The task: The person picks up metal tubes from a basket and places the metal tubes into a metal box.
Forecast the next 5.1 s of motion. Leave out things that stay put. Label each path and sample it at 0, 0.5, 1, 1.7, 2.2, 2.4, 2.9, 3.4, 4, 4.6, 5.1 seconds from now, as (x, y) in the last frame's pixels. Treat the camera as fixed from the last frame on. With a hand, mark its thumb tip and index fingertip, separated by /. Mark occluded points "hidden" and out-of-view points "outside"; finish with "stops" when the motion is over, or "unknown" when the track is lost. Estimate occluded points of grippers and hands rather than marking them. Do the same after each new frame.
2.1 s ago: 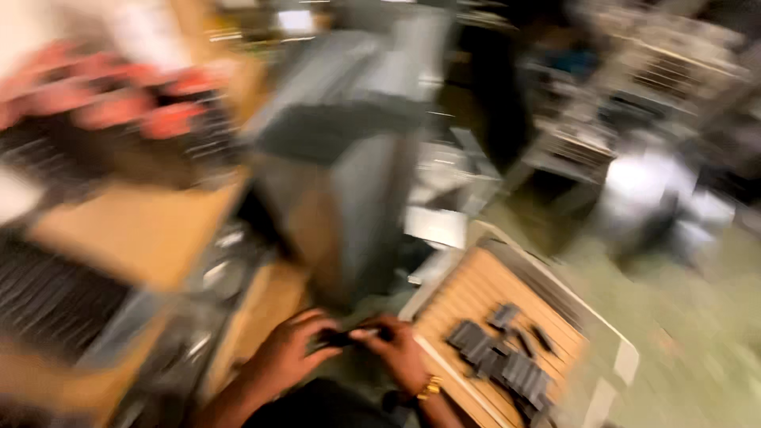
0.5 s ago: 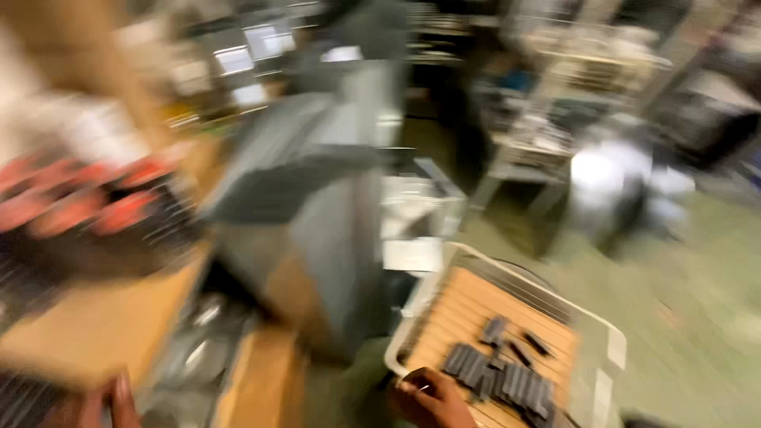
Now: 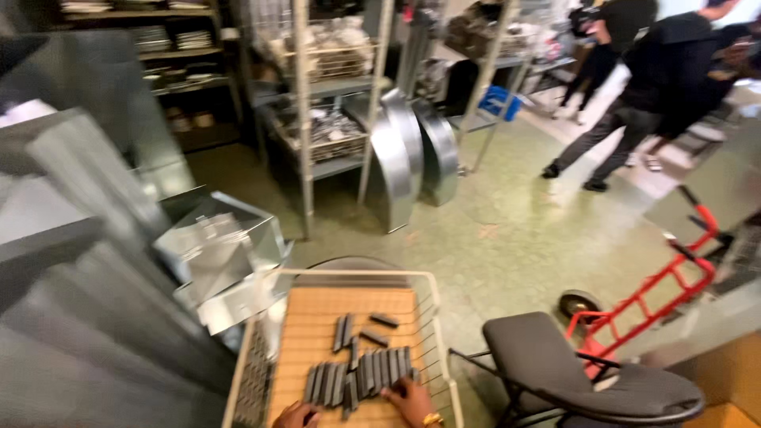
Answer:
dark metal tube: hidden hidden hidden hidden (321, 377) (321, 378) (353, 382) outside hidden hidden hidden
right hand: (379, 390)/(394, 393) (395, 414)/(402, 413) (392, 412)/(403, 418) (379, 396)/(388, 402) (385, 406)/(393, 411) (394, 398)/(396, 405) (357, 396)/(365, 399) outside outside outside outside

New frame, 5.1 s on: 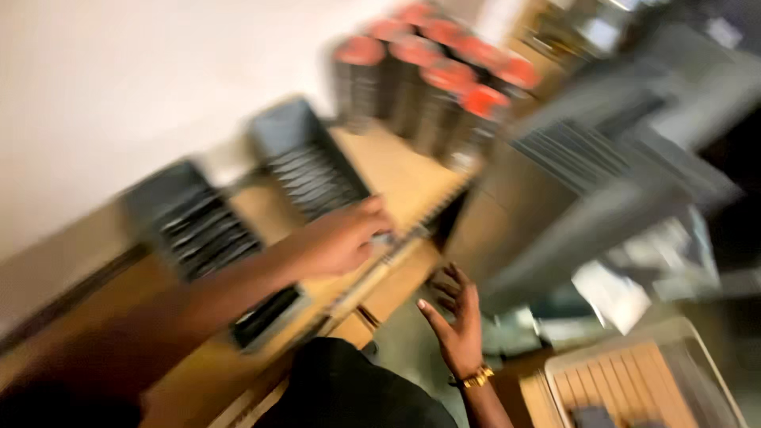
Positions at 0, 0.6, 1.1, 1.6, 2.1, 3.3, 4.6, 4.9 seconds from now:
dark metal tube: hidden (588, 407) (588, 407) (587, 406) outside hidden hidden hidden
left hand: (370, 243)/(391, 243) outside (582, 413)/(575, 407) (576, 409)/(574, 398) outside (314, 193)/(314, 195) outside/(573, 415) (582, 417)/(574, 407)
right hand: (421, 303)/(450, 268) outside outside outside outside (488, 344)/(488, 328) outside outside

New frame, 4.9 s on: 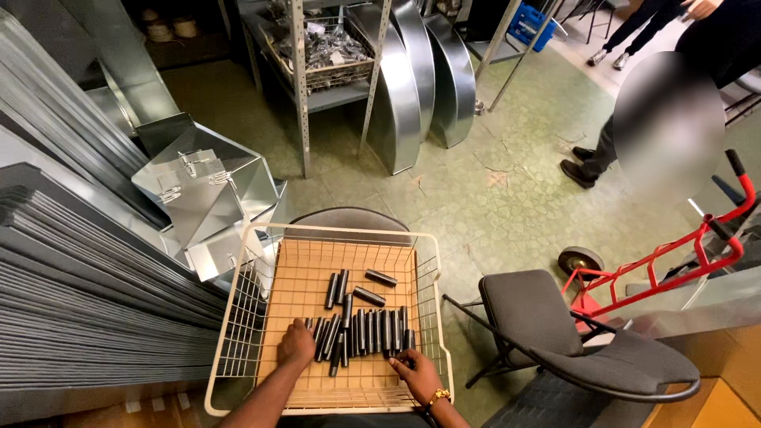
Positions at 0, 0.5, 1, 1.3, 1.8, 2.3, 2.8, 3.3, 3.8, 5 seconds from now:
dark metal tube: (307, 325) (320, 367) outside outside hidden hidden hidden hidden hidden hidden
left hand: (310, 329)/(303, 329) (314, 364)/(313, 363) outside outside unknown
right hand: (389, 359)/(396, 367) (319, 366)/(324, 354) outside outside outside outside outside (306, 415)/(311, 401) (382, 375)/(384, 365) (246, 414)/(235, 396)

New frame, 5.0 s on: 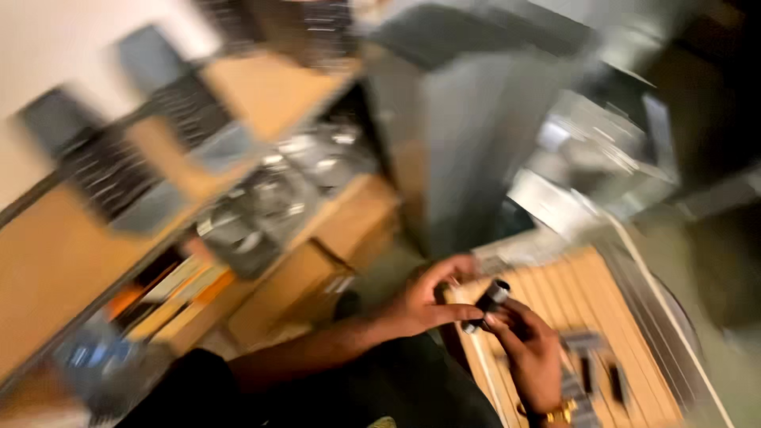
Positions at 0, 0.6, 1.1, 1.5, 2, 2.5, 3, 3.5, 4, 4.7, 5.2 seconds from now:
dark metal tube: (485, 306) (120, 199) (157, 186) hidden hidden hidden hidden hidden hidden hidden hidden
dark metal tube: hidden hidden hidden hidden hidden hidden (514, 348) (562, 385) (486, 326) (167, 98) hidden
left hand: (478, 321)/(482, 270) (132, 208)/(137, 198) (151, 204)/(150, 192) (157, 202)/(146, 182) (322, 226)/(312, 223) (512, 346)/(508, 336) (525, 342)/(516, 335) (550, 377)/(537, 381) (474, 348)/(484, 320) (175, 111)/(165, 107) (207, 98)/(206, 99)
right hand: (489, 320)/(492, 301) (308, 248)/(301, 226) (308, 210)/(306, 204) (329, 218)/(328, 209) (382, 279)/(389, 270) (504, 383)/(512, 377) outside (587, 402)/(591, 386) (484, 335)/(502, 330) (378, 263)/(381, 248) (393, 262)/(396, 254)

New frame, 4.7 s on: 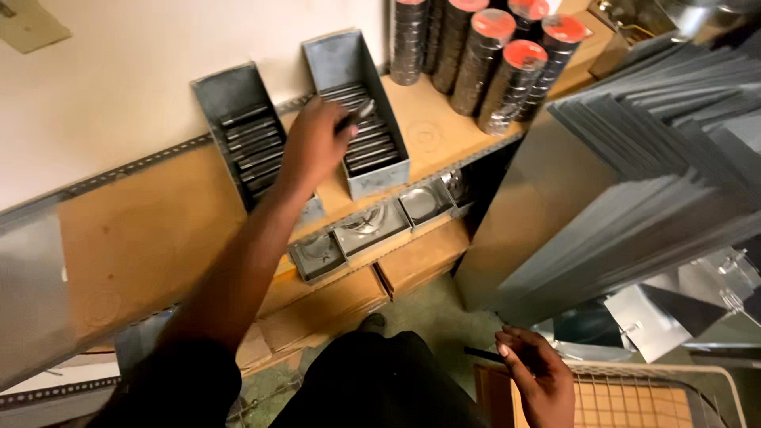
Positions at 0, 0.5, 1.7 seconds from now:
left hand: (356, 131)/(347, 123) (358, 110)/(354, 110) (533, 407)/(536, 399)
right hand: (502, 352)/(505, 334) (518, 356)/(518, 346) outside

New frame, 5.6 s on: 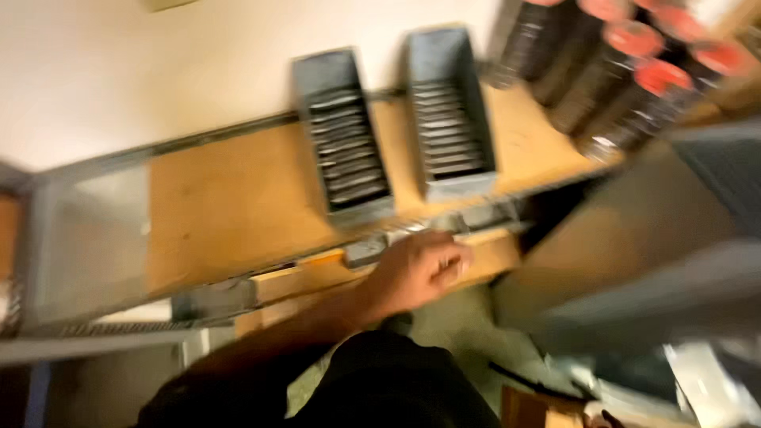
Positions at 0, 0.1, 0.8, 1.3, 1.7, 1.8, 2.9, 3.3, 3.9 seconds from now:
dark metal tube: hidden hidden outside outside outside outside (451, 86) hidden hidden
left hand: (460, 266)/(470, 258) (498, 313)/(500, 308) outside outside outside outside/(552, 427) (442, 109)/(440, 99) (436, 83)/(432, 75) (459, 124)/(461, 124)

